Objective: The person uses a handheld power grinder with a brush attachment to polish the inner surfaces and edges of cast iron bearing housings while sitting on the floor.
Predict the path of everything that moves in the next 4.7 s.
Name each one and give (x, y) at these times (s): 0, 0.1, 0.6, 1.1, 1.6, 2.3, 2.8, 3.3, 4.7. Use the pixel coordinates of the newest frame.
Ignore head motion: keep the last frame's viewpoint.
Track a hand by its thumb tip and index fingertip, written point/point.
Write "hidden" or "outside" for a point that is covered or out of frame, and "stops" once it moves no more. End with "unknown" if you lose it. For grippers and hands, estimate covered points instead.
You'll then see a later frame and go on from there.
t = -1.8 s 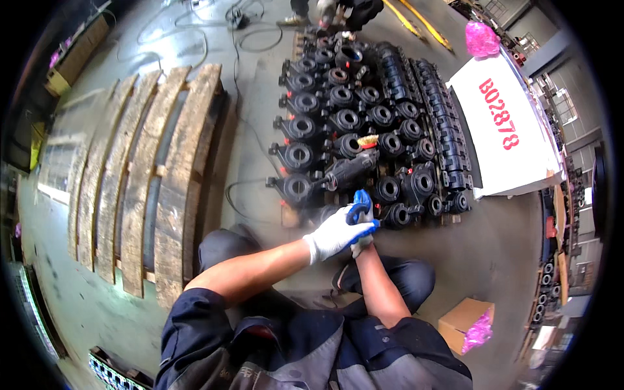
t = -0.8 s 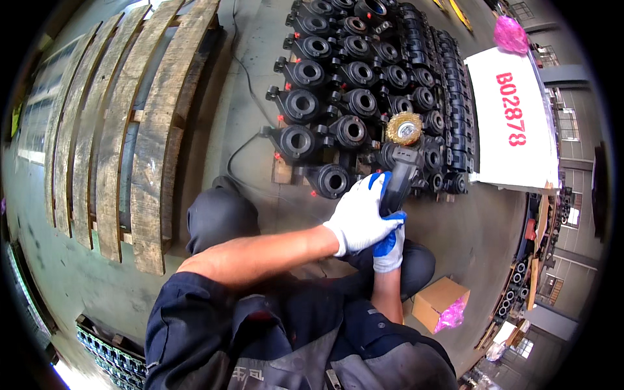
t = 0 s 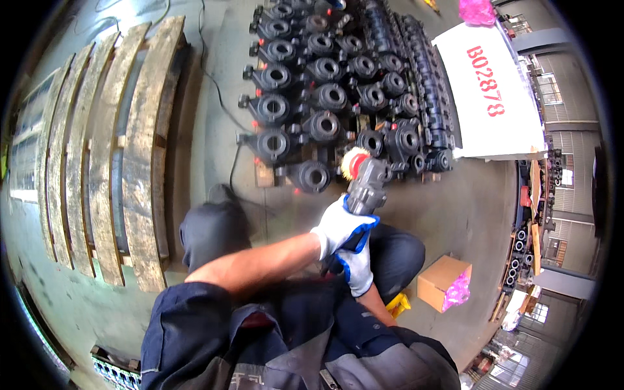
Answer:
angle grinder with wire brush: (360, 204) (361, 205) (386, 223) (362, 233) (362, 228) (357, 224) (329, 214) (322, 219) (333, 218)
left hand: (376, 222)/(364, 204) (370, 219)/(365, 202) (379, 213)/(381, 205) (369, 210)/(368, 218) (362, 205)/(357, 211) (363, 212)/(359, 215) (334, 205)/(326, 212) (326, 213)/(321, 222) (339, 214)/(331, 221)
right hand: (333, 252)/(353, 219) (332, 248)/(347, 219) (354, 225)/(366, 202) (364, 231)/(355, 218) (356, 228)/(349, 214) (350, 219)/(344, 206) (336, 209)/(323, 203) (319, 223)/(319, 212) (336, 219)/(329, 211)

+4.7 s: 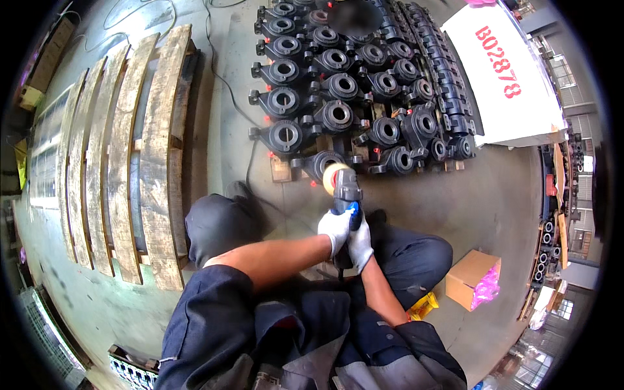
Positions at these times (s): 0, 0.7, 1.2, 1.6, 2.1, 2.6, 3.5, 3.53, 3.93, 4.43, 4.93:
angle grinder with wire brush: (346, 207) (350, 200) (347, 208) (357, 208) (350, 210) (318, 164) (316, 153) (316, 153) (309, 167) (330, 170) (316, 165)
left hand: (356, 205)/(349, 215) (357, 199)/(350, 211) (352, 207)/(349, 220) (365, 209)/(359, 221) (361, 212)/(355, 220) (324, 163)/(327, 172) (321, 156)/(324, 163) (319, 154)/(323, 161) (315, 166)/(319, 175) (335, 170)/(338, 179) (321, 166)/(324, 176)
right hand: (353, 211)/(346, 204) (354, 207)/(351, 198) (349, 218)/(349, 207) (365, 217)/(357, 209) (361, 218)/(350, 211) (331, 162)/(316, 167) (326, 152)/(316, 151) (324, 151)/(314, 151) (318, 158)/(306, 167) (339, 169)/(322, 169) (327, 162)/(312, 169)

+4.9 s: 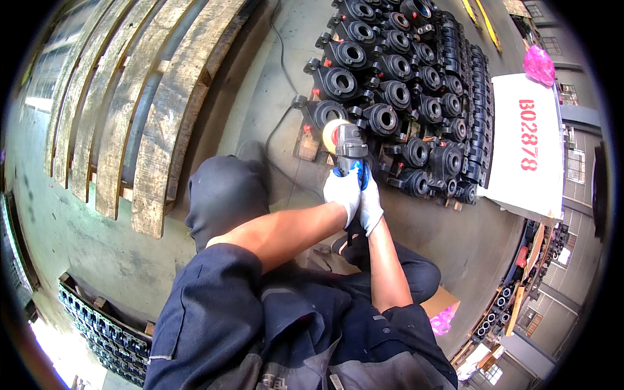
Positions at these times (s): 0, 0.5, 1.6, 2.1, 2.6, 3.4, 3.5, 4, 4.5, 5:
angle grinder with wire brush: (352, 159) (346, 148) (412, 167) (394, 163) (390, 150) (397, 145) (398, 141) (397, 140) (398, 142) (400, 161)
left hand: (358, 163)/(353, 171) (352, 150)/(349, 160) (422, 177)/(413, 171) (401, 167)/(391, 169) (395, 152)/(387, 154) (401, 149)/(392, 152) (402, 145)/(394, 148) (402, 144)/(392, 147) (404, 146)/(396, 149) (405, 166)/(397, 167)
right hand: (366, 161)/(348, 161) (363, 146)/(343, 151) (404, 180)/(411, 165) (406, 167)/(398, 158) (397, 155)/(391, 146) (407, 150)/(400, 141) (404, 147)/(400, 138) (409, 143)/(394, 138) (403, 148)/(400, 141) (413, 164)/(400, 156)

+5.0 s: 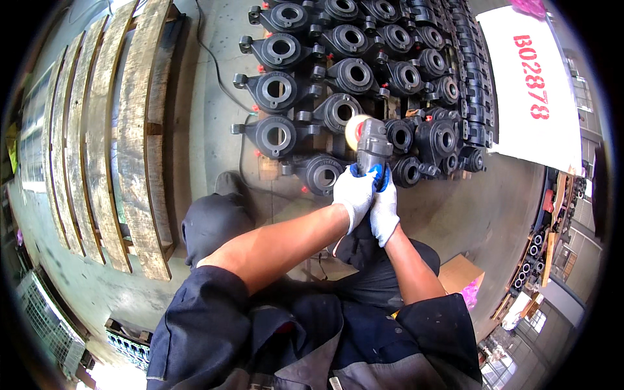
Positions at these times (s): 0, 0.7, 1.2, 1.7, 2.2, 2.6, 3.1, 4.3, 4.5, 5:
angle grinder with wire brush: (371, 162) (350, 166) (379, 174) (352, 165) (380, 174) (383, 162) (376, 162) (349, 143) (336, 139) (310, 138)
left hand: (377, 168)/(370, 168) (357, 170)/(353, 170) (386, 178)/(379, 179) (358, 169)/(356, 169) (386, 179)/(382, 176) (390, 165)/(384, 166) (380, 165)/(374, 164) (353, 151)/(348, 148) (340, 147)/(335, 143) (317, 145)/(315, 143)
right hand: (386, 165)/(370, 156) (350, 178)/(352, 163) (398, 176)/(376, 170) (348, 181)/(360, 158) (391, 176)/(382, 166) (388, 166)/(384, 158) (380, 169)/(379, 156) (345, 158)/(352, 139) (333, 154)/(340, 131) (322, 143)/(316, 131)

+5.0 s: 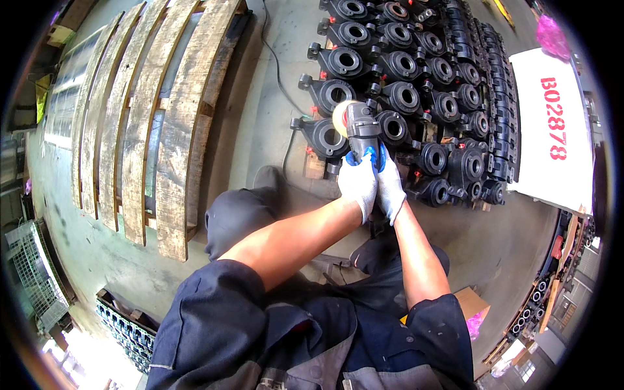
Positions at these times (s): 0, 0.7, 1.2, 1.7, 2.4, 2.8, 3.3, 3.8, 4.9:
angle grinder with wire brush: (364, 144) (350, 132) (364, 128) (356, 142) (357, 124) (371, 144) (375, 161) (385, 182) (389, 176)
left hand: (370, 150)/(367, 150) (354, 136)/(353, 138) (369, 131)/(364, 134) (363, 146)/(357, 145) (362, 129)/(359, 130) (372, 153)/(368, 152) (389, 168)/(383, 166) (398, 193)/(392, 187) (386, 173)/(390, 178)
right hand: (374, 150)/(369, 140) (356, 141)/(359, 124) (367, 135)/(367, 124) (363, 148)/(365, 132) (362, 134)/(365, 120) (373, 159)/(376, 144) (391, 165)/(377, 155) (395, 186)/(373, 181) (384, 188)/(385, 172)

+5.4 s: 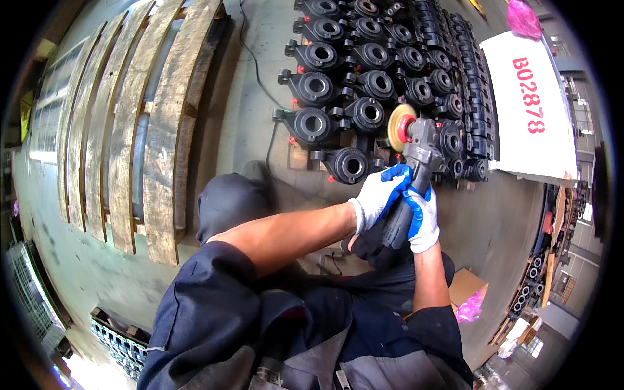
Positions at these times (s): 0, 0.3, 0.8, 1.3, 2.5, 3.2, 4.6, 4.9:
angle grinder with wire brush: (415, 175) (443, 174) (470, 190) (475, 195) (476, 191) (468, 188) stops
black cast iron bearing housing: (351, 166) (360, 163) (362, 168) (332, 157) (343, 160) (330, 157) (318, 156) (322, 156)
left hand: (406, 176)/(410, 170) (373, 162)/(376, 164) (344, 132)/(352, 137) (335, 136)/(349, 146) (338, 136)/(332, 146) (302, 154)/(298, 147) (286, 166)/(291, 170) (279, 166)/(293, 168)
right hand: (408, 192)/(405, 171) (444, 178)/(436, 165) (472, 193)/(464, 176) (487, 197)/(477, 177) (485, 194)/(471, 176) (479, 192)/(463, 172) (473, 186)/(459, 165) (473, 186)/(460, 166)

